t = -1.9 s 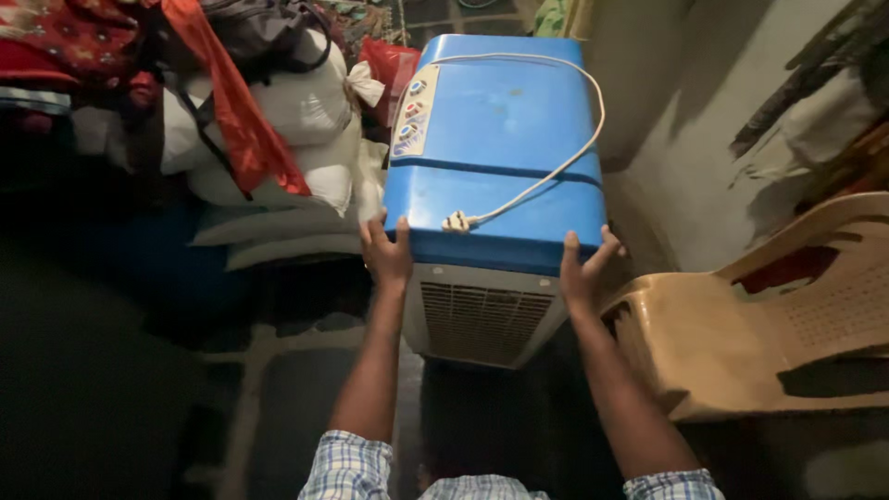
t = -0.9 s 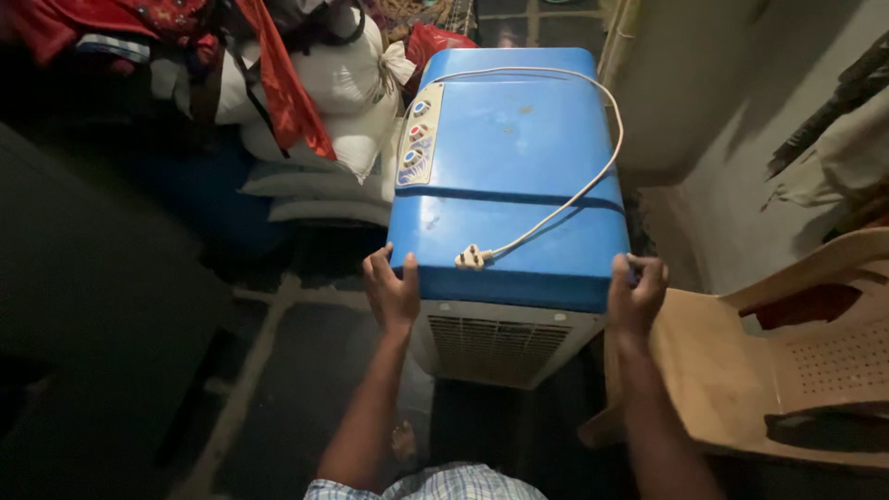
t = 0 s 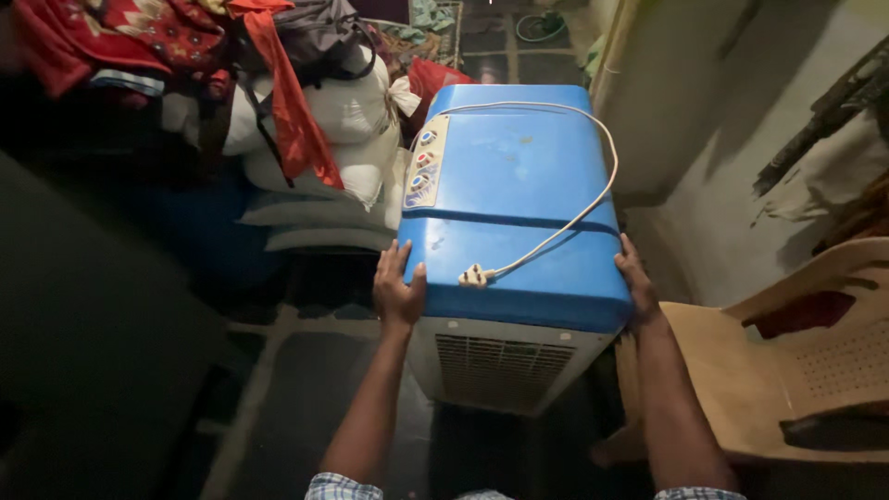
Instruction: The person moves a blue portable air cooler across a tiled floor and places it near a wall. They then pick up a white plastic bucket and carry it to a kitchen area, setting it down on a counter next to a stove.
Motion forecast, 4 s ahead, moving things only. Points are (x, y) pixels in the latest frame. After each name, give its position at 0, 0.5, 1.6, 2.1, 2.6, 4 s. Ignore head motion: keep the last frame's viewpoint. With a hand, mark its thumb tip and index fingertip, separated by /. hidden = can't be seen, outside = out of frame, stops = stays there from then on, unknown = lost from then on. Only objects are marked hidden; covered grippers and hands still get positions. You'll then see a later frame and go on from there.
blue portable air cooler: (510, 239) (429, 238) (434, 256) (486, 293) (501, 336) outside
left hand: (420, 267)/(407, 243) (320, 264)/(316, 242) (329, 280)/(325, 260) (353, 313)/(352, 289) (366, 400)/(360, 367) outside/(271, 480)
right hand: (620, 256)/(620, 237) (511, 265)/(530, 245) (557, 283)/(554, 276) (587, 377)/(594, 359) (638, 410)/(634, 402) outside

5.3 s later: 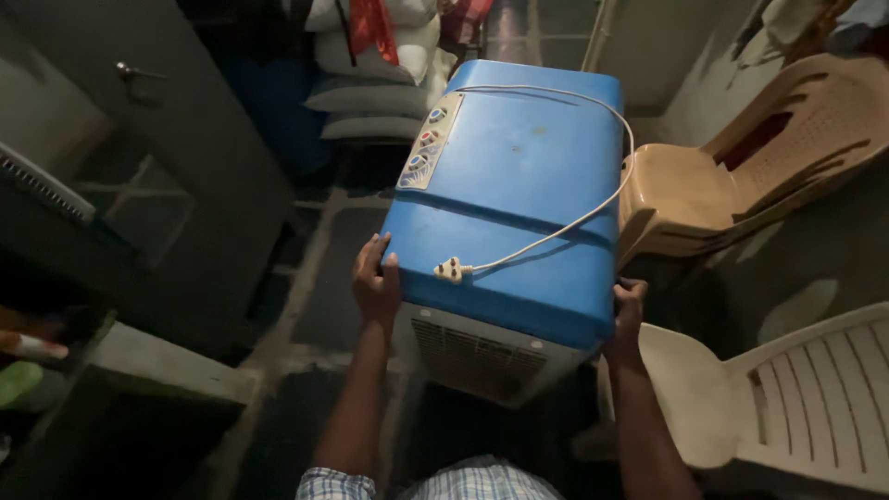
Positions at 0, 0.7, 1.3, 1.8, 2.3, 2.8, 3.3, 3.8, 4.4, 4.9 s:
blue portable air cooler: (506, 225) (489, 261) (513, 304) (548, 372) (536, 398) (489, 445) outside outside outside outside
left hand: (390, 257)/(386, 235) (369, 261)/(364, 239) (383, 311)/(372, 283) (404, 428)/(380, 390) (390, 451)/(367, 411) (323, 464)/(317, 420) (290, 475)/(293, 427) outside outside outside
right hand: (616, 288)/(614, 287) (591, 352)/(599, 345) (628, 377)/(610, 351) (703, 442)/(666, 430) (697, 474)/(674, 441) outside outside outside outside outside

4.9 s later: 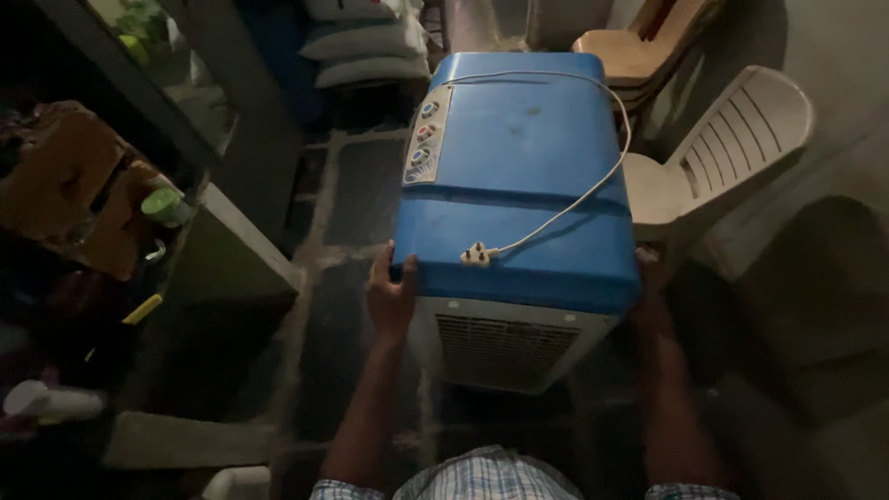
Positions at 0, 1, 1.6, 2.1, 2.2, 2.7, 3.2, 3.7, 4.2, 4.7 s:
blue portable air cooler: (514, 217) (473, 316) (492, 375) (503, 416) (501, 406) (517, 374) (592, 433) (698, 487) (700, 499) outside
left hand: (411, 257)/(387, 245) (328, 297)/(333, 272) (336, 369)/(333, 339) (352, 436)/(347, 394) (346, 430)/(337, 390) (351, 432)/(352, 375) outside/(418, 488) outside outside outside
right hand: (644, 248)/(618, 252) (540, 433)/(544, 419) outside/(610, 469) outside outside outside outside outside outside outside

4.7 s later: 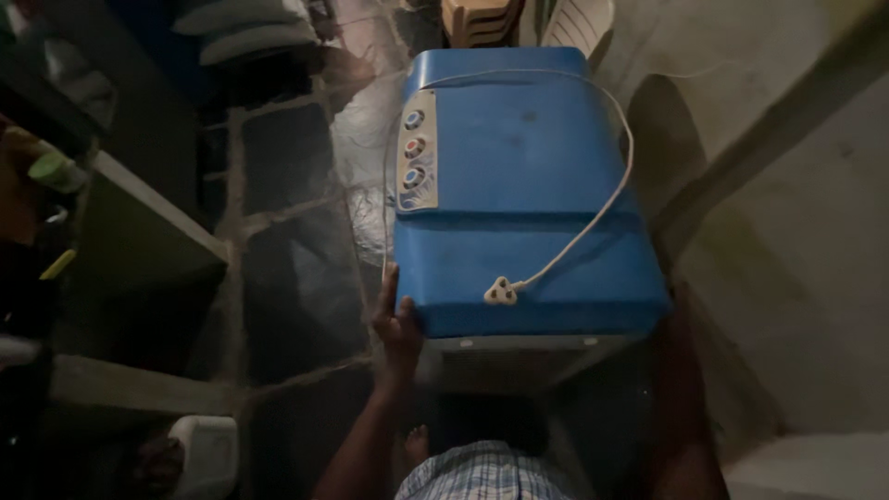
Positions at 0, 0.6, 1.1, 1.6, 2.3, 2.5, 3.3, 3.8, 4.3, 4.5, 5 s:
blue portable air cooler: (522, 219) (585, 234) (639, 257) (655, 253) (717, 254) (757, 269) (774, 301) (800, 359) (795, 358) (814, 362) (835, 332)
left hand: (406, 298)/(394, 268) (439, 253)/(442, 227) (479, 234)/(492, 209) (494, 207)/(511, 191) (559, 273)/(559, 244) (614, 311)/(610, 277) (610, 321)/(613, 285) (616, 286)/(635, 263) (635, 260)/(651, 244) (651, 311)/(658, 279) (697, 293)/(698, 253)
right hand: (686, 275)/(663, 264) (712, 352)/(698, 342) (726, 427)/(711, 404) (712, 424)/(700, 396) (886, 410)/(849, 389) outside outside outside outside (753, 464)/(812, 477) (782, 414)/(825, 429)

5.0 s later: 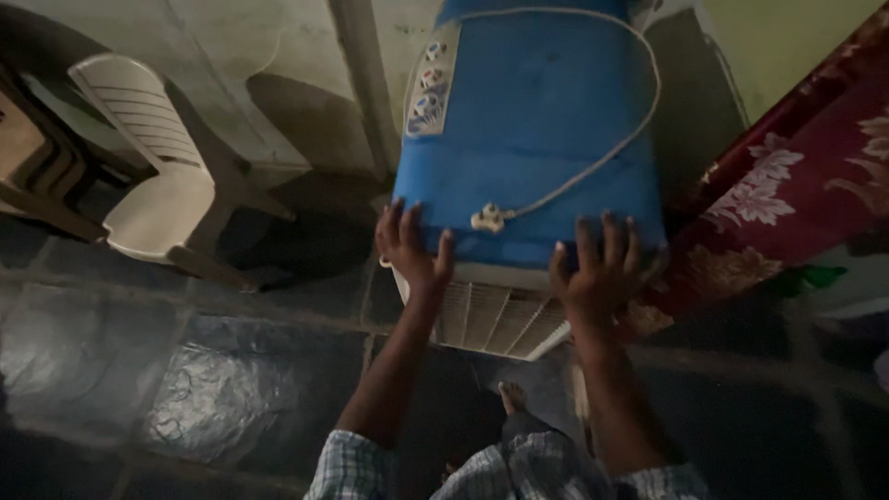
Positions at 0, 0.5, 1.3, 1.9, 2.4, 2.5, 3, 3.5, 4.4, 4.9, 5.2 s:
blue portable air cooler: (525, 169) (498, 158) (558, 135) (566, 112) (573, 109) (575, 110) (589, 98) (576, 86) (480, 199) (480, 199) hidden
left hand: (449, 228)/(417, 204) (404, 194)/(375, 170) (476, 183)/(448, 163) (487, 149)/(464, 131) (491, 146)/(471, 124) (491, 148)/(470, 125) (495, 155)/(474, 127) (482, 184)/(461, 155) (338, 393)/(333, 388) (266, 398)/(266, 396) (190, 350)/(189, 350)
right hand: (561, 242)/(581, 223) (505, 230)/(527, 205) (600, 192)/(611, 176) (613, 156)/(618, 139) (614, 153)/(622, 135) (614, 153)/(622, 135) (619, 159)/(628, 141) (611, 173)/(624, 153) (379, 352)/(363, 333) (281, 352)/(278, 353) (216, 286)/(214, 288)

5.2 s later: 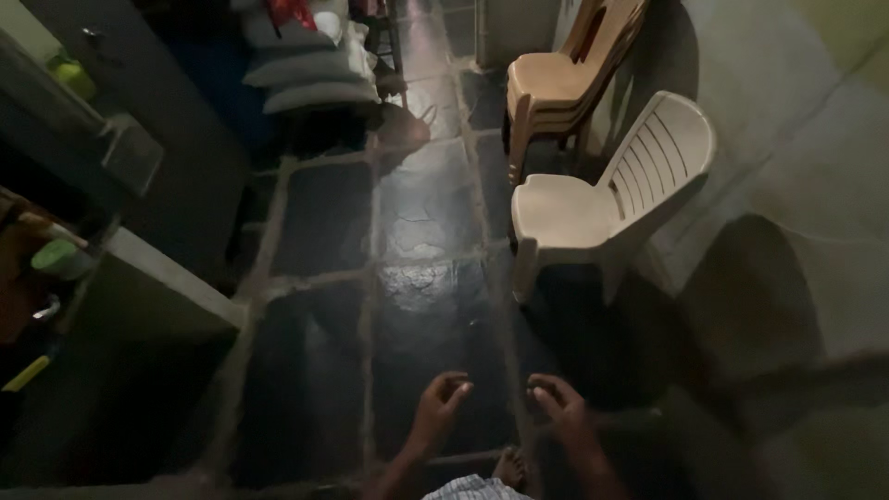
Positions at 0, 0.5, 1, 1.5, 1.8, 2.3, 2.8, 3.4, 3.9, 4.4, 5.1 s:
left hand: (465, 385)/(464, 377) (454, 330)/(455, 327) (425, 229)/(428, 229) (408, 203)/(411, 204) (413, 145)/(414, 145) (406, 120)/(404, 119) (391, 53)/(392, 52) (397, 26)/(398, 27) outside outside outside
right hand: (536, 389)/(532, 378) (518, 325)/(511, 325) (463, 222)/(460, 221) (466, 193)/(464, 194) (463, 126)/(462, 128) (466, 92)/(466, 97) (434, 29)/(435, 32) (443, 14)/(442, 18) outside outside outside

